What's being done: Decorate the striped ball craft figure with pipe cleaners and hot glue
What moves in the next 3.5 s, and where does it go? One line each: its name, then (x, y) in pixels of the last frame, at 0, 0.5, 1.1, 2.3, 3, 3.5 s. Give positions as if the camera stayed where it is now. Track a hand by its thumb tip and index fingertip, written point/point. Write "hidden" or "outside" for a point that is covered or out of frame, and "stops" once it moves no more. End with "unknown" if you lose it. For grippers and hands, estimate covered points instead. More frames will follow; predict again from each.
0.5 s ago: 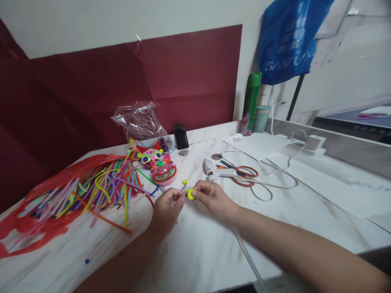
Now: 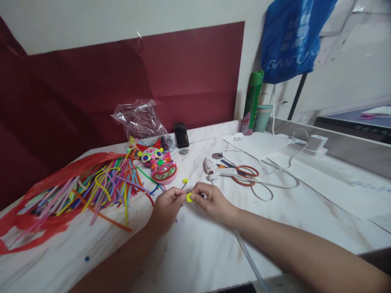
left hand: (185, 196)/(184, 200) (189, 202)/(185, 201) (190, 199)/(187, 197) (184, 197)/(182, 200) (185, 202)/(185, 208) (188, 198)/(188, 198)

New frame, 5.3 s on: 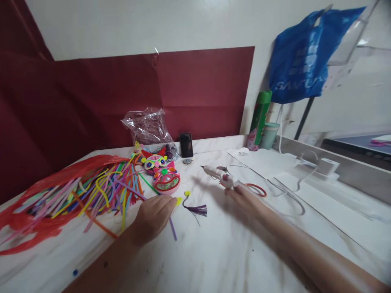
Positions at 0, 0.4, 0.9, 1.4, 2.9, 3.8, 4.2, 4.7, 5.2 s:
small yellow pipe cleaner coil: (178, 201) (175, 196) (178, 199) (178, 200) (179, 202) (183, 214) (186, 215) stops
white hot glue gun: hidden (212, 193) (210, 202) (209, 202) (223, 179) (235, 196) stops
left hand: (172, 206)/(178, 203) (168, 203)/(175, 199) (170, 205)/(178, 200) (171, 205)/(178, 201) (172, 206)/(179, 203) (175, 217)/(181, 215) (177, 218)/(184, 216) (178, 219)/(186, 217) (179, 221)/(187, 217)

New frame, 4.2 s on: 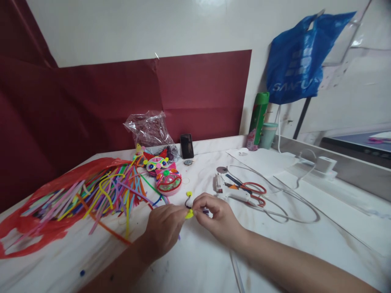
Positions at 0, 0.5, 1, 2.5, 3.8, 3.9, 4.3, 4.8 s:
left hand: (181, 217)/(188, 215) (183, 218)/(190, 215) (183, 220)/(191, 215) (188, 207)/(185, 211) (189, 217)/(187, 222) (190, 217)/(187, 222) (188, 209)/(185, 208) (183, 205)/(182, 212)
right hand: (197, 212)/(194, 215) (198, 213)/(191, 218) (195, 214)/(194, 216) (193, 211)/(193, 214) (195, 217)/(197, 223) (195, 218)/(198, 223) (197, 215)/(198, 219) (197, 215)/(198, 218)

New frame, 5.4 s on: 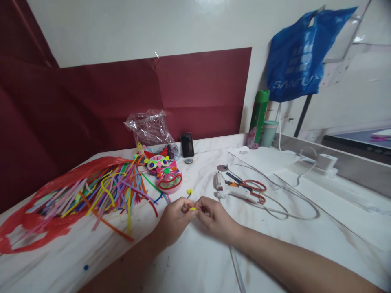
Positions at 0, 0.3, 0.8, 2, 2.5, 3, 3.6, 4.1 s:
small yellow pipe cleaner coil: (192, 209) (189, 206) (194, 207) (173, 192) (156, 195) (166, 201) (176, 213) (178, 212)
yellow coil with dark purple tassel: (189, 193) (189, 193) (189, 193) (189, 193) (188, 192) (186, 191) (179, 203) (180, 206)
left hand: (192, 210)/(193, 211) (187, 203)/(185, 207) (187, 202)/(190, 209) (175, 190)/(172, 194) (159, 192)/(156, 194) (167, 200)/(166, 203) (176, 211)/(175, 212) (175, 213)/(179, 215)
right hand: (195, 211)/(198, 214) (195, 206)/(193, 208) (193, 206)/(199, 212) (200, 200)/(200, 204) (186, 192)/(185, 193) (186, 189)/(187, 191) (184, 205)/(180, 197) (181, 200)/(182, 210)

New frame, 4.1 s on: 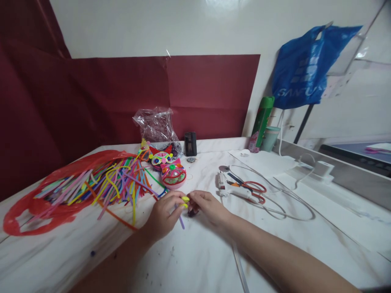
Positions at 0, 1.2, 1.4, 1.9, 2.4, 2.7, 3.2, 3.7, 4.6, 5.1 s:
small yellow pipe cleaner coil: (185, 205) (184, 204) (184, 202) (175, 195) (173, 194) (172, 194) (169, 192) (164, 188) (173, 196) (170, 194)
yellow coil with dark purple tassel: (186, 199) (188, 201) (190, 199) (197, 190) (195, 192) (195, 192) (195, 190) (196, 173) (192, 179) (191, 181)
pink striped ball craft figure: (173, 173) (173, 173) (173, 173) (173, 173) (173, 173) (173, 173) (173, 173) (173, 173) (178, 182) (178, 182)
left hand: (182, 205)/(186, 208) (184, 205)/(183, 206) (184, 203)/(183, 204) (175, 193)/(175, 195) (173, 193)/(172, 193) (172, 192)/(171, 193) (169, 190)/(167, 191) (165, 186)/(164, 188) (172, 195)/(174, 198) (169, 193)/(170, 196)
right hand: (189, 194)/(188, 203) (187, 202)/(189, 205) (189, 197)/(192, 200) (199, 188)/(198, 190) (194, 190)/(197, 193) (194, 190)/(197, 194) (195, 188)/(198, 193) (195, 169)/(197, 174) (192, 178)/(193, 181) (191, 177)/(192, 182)

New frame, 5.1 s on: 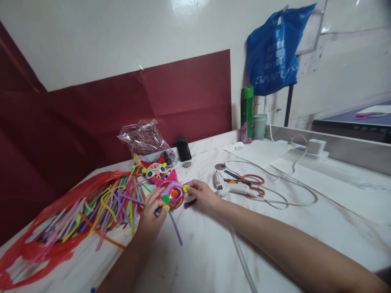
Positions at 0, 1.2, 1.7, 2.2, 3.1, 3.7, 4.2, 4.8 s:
small yellow pipe cleaner coil: (166, 208) (160, 203) (161, 213) (163, 220) (163, 220) (163, 220) hidden hidden
yellow coil with dark purple tassel: (186, 190) (191, 191) (192, 193) (191, 195) (192, 192) (192, 184) (193, 177) (198, 186)
pink striped ball craft figure: (173, 194) (170, 195) (171, 181) (171, 181) (171, 181) (178, 184) (185, 193) (185, 201)
left hand: (165, 207)/(167, 211) (158, 202)/(159, 205) (160, 211)/(161, 215) (164, 218)/(164, 222) (155, 194)/(153, 192) (171, 178)/(165, 171) (179, 194)/(161, 178) (184, 206)/(166, 186)
right hand: (184, 186)/(188, 190) (191, 190)/(195, 192) (193, 192)/(195, 193) (192, 194)/(195, 195) (194, 191)/(197, 193) (193, 185)/(195, 187) (192, 176)/(194, 179) (197, 183)/(200, 187)

